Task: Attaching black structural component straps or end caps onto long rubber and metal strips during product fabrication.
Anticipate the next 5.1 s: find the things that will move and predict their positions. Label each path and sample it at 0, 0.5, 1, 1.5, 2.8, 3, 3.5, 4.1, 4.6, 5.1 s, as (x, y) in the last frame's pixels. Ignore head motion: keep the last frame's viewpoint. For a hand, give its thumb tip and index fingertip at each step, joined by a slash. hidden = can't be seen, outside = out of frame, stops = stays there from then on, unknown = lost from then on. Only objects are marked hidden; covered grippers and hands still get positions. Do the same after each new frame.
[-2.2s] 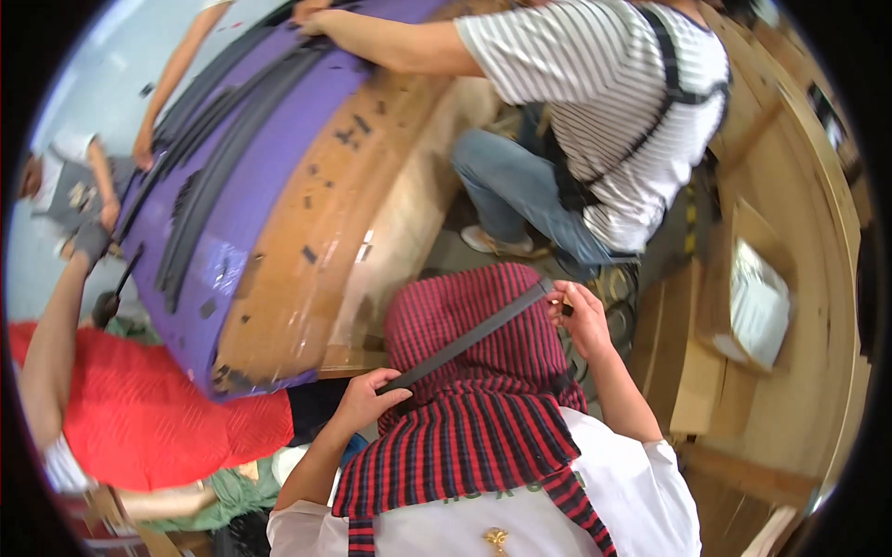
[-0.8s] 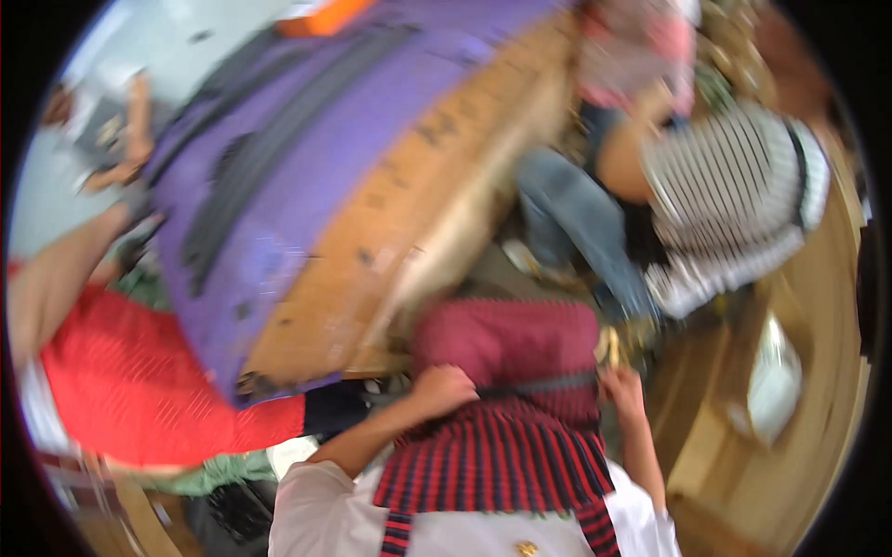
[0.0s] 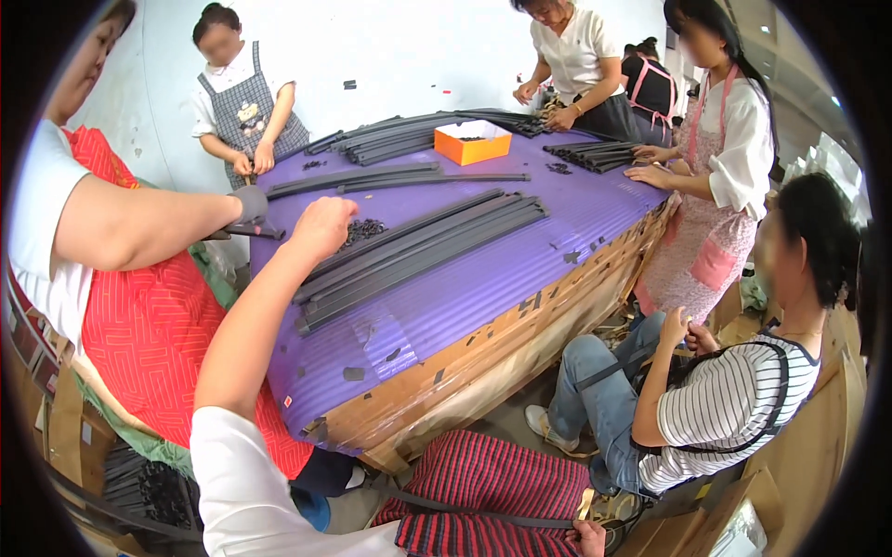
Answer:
long black rubber strip: (477, 517) (474, 513) (476, 513) (475, 515) (474, 510) (473, 510) (472, 509) hidden hidden (448, 541)
tan adhesive backing tape: (585, 504) (586, 508) (588, 508) (587, 512) (592, 504) (592, 504) (589, 504) (585, 526) outside (560, 553)
left hand: (354, 223)/(358, 215) (347, 240)/(358, 237) (346, 239)/(349, 239) (351, 217)/(355, 211) (362, 210)/(361, 204) (360, 214)/(359, 209) (391, 253)/(400, 239) (549, 545)/(561, 534) outside/(560, 551) (546, 549)/(558, 544)
right hand: (581, 521)/(577, 530) (580, 524)/(574, 532) (580, 522)/(579, 525) (581, 529)/(573, 537) (582, 519)/(578, 524) (582, 518)/(578, 525) (577, 519)/(573, 525) (560, 544)/(569, 534) outside/(543, 556) (542, 554)/(546, 552)

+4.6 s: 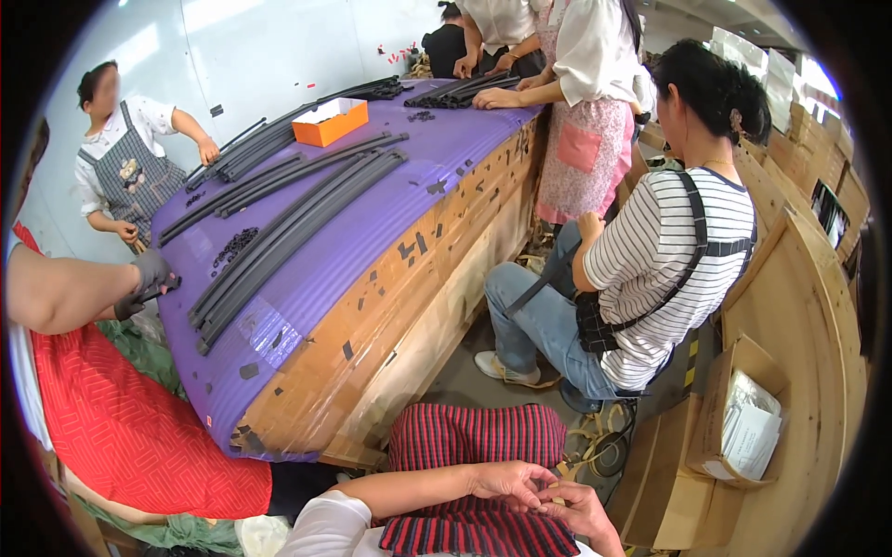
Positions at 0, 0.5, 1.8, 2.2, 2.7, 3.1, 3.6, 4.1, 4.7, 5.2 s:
long black rubber strip: hidden (436, 516) (446, 491) (501, 482) (446, 488) (467, 484) (480, 486) (477, 482) (485, 478) (486, 478)
tan adhesive backing tape: (555, 497) (557, 486) (553, 485) (551, 486) (556, 481) (609, 471) (592, 473) (592, 455) (588, 455) (589, 449)
small black plastic clip: hidden hidden hidden hidden hidden hidden (579, 470) (564, 467) (559, 462) (558, 462)
left hand: (540, 502)/(557, 484) (540, 488)/(552, 478) (527, 457)/(528, 473) (520, 458)/(521, 471) (516, 467)/(512, 470) (503, 494)/(486, 478) (490, 494)/(482, 485) (487, 485)/(480, 480) stops
right hand: (540, 509)/(540, 497) (538, 494)/(541, 491) (541, 530)/(536, 523) (535, 528)/(528, 522) (538, 530)/(536, 522) (594, 486)/(595, 482) (579, 475)/(584, 466) (564, 472)/(571, 462) (561, 468)/(567, 457) (560, 468)/(566, 455)

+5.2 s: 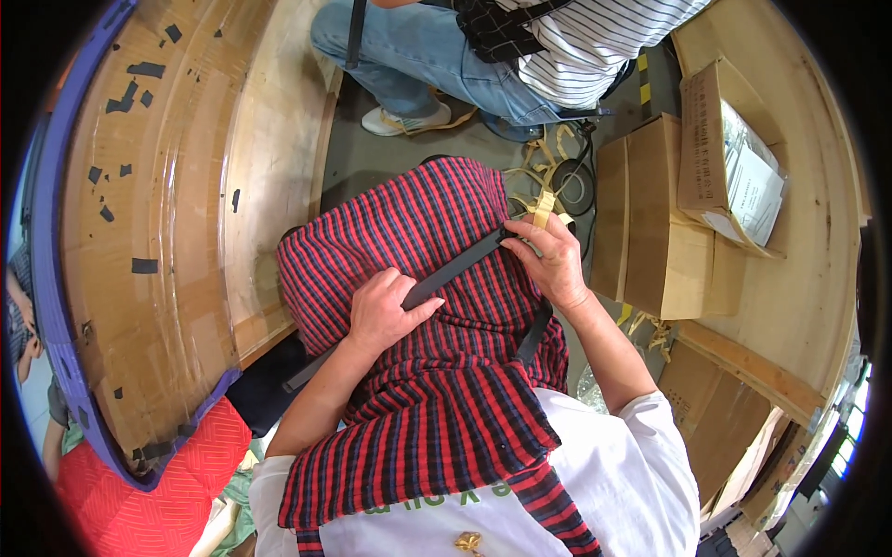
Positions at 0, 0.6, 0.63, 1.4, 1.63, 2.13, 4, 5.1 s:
long black rubber strip: (410, 298) (407, 298) (407, 298) (421, 289) stops
tan adhesive backing tape: (544, 207) (553, 226) (552, 224) (552, 226) (552, 227) (553, 228) (535, 214) (548, 222)
left hand: (426, 295)/(411, 291) (410, 216)/(424, 213) (420, 213)/(432, 214) (507, 228)/(485, 229) (508, 224)/(489, 225) (482, 269)/(478, 236) unknown
right hand: (510, 245)/(512, 224) (533, 235)/(527, 229) (531, 234)/(524, 228) (522, 233)/(510, 231) (523, 236)/(512, 231) (520, 243)/(523, 228) (503, 243)/(509, 223) (509, 245)/(517, 224)

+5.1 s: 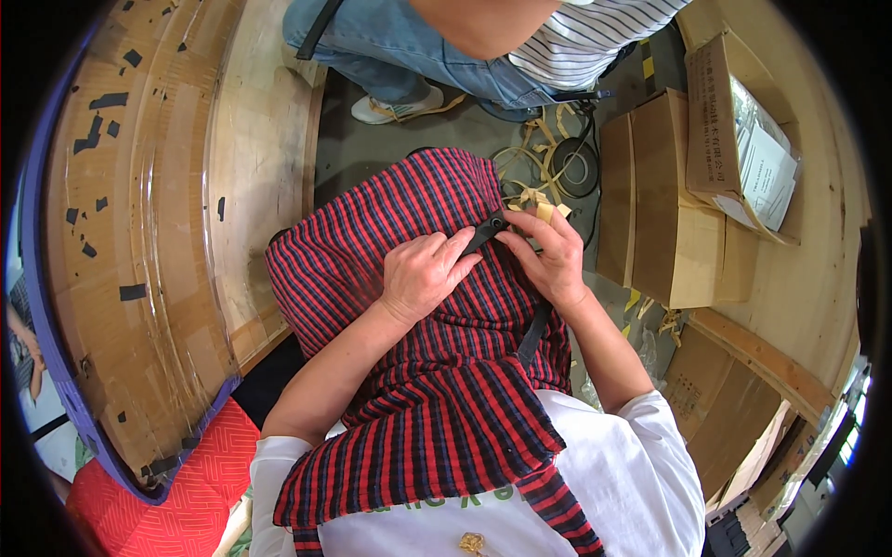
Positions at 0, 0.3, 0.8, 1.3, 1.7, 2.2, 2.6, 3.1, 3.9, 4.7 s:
long black rubber strip: (411, 290) (411, 286) (395, 298) stops
tan adhesive backing tape: (545, 212) (540, 241) (515, 261) (524, 274) (523, 266) (525, 266) (525, 262) (525, 269) (527, 254) (527, 250)
black adhesive patch: hidden hidden hidden (524, 312) (520, 303) (515, 297) (514, 294) (523, 288) (514, 275) (529, 270)
left hand: (474, 262)/(470, 232) (477, 262)/(470, 243) (498, 284)/(500, 268) (511, 277)/(517, 275) (485, 284)/(489, 270) (501, 302)/(501, 290) (504, 294)/(504, 286) (508, 279)/(508, 268) (444, 247)/(468, 228) (162, 499)/(177, 475)
right hand: (504, 237)/(511, 215) (530, 284)/(518, 274) (512, 313)/(494, 304) (529, 317)/(517, 275) (525, 304)/(512, 292) (518, 305)/(524, 308) (514, 301)/(512, 306) (516, 298)/(521, 258) (529, 290)/(525, 304) (543, 285)/(543, 298)

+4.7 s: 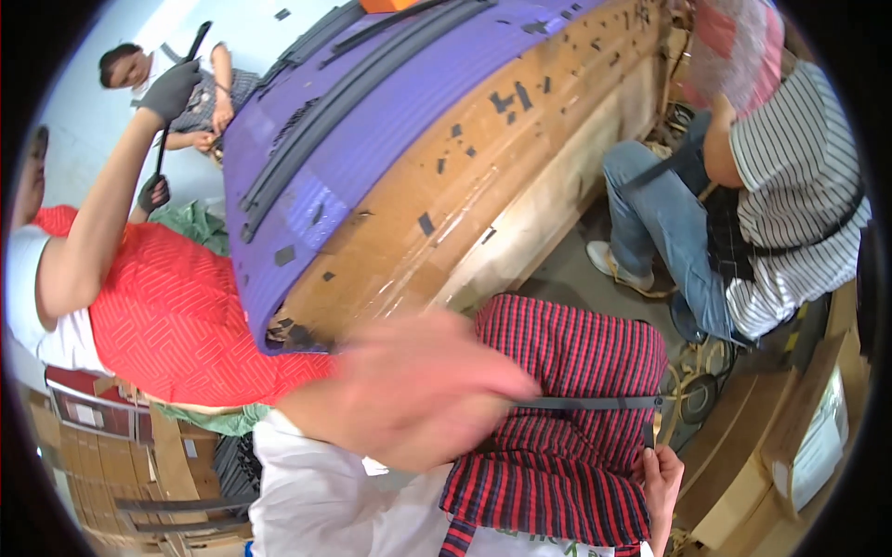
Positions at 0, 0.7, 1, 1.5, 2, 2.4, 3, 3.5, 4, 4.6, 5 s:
tan adhesive backing tape: (656, 422) (667, 437) (653, 423) (656, 429) (692, 414) hidden hidden hidden hidden hidden hidden
black adhesive patch: (648, 436) (659, 441) (641, 421) (646, 438) (650, 417) (653, 402) (644, 406) (649, 400) stops
left hand: (485, 373)/(510, 371) (276, 102)/(292, 99) (575, 393)/(584, 379) (644, 422)/(640, 418) (649, 407)/(646, 401) (654, 390)/(649, 385) (647, 393)/(642, 387) (649, 386)/(643, 384) (651, 386)/(645, 384) unknown
right hand: (649, 450)/(642, 459) (659, 452)/(650, 462) (645, 437)/(636, 447) (644, 452)/(661, 431) (648, 426)/(644, 430) (656, 413)/(649, 416) (645, 420)/(639, 425) (650, 415)/(649, 417) stops

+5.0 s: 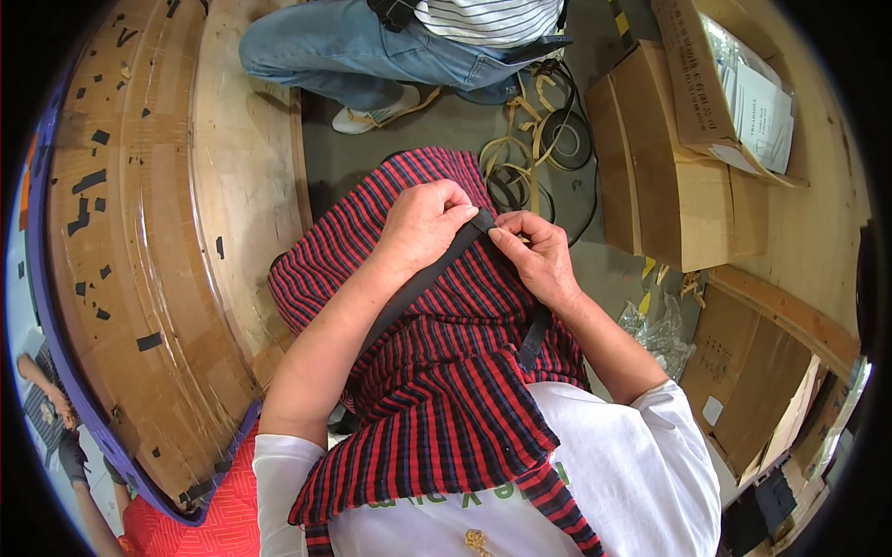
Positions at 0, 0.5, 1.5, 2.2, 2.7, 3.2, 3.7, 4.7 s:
long black rubber strip: (404, 295) (406, 301) (361, 328) (358, 340) (365, 334) (355, 339) (348, 336) (372, 339)
black adhesive patch: (484, 221) (482, 225) (433, 263) (425, 247) (476, 238) (456, 246) (458, 246) (469, 272)
left hand: (468, 210)/(462, 213) (471, 225)/(467, 209) (407, 269)/(410, 243) (440, 259)/(415, 226) (466, 291)/(440, 245) (469, 273)/(439, 240) (465, 269)/(438, 249) (447, 282)/(453, 303)
right hand: (494, 234)/(500, 237) (491, 237)/(498, 238) (448, 284)/(476, 272) (456, 256)/(461, 260) (500, 197)/(503, 195) (479, 238)/(481, 224) (450, 277)/(449, 239) (455, 298)/(448, 266)

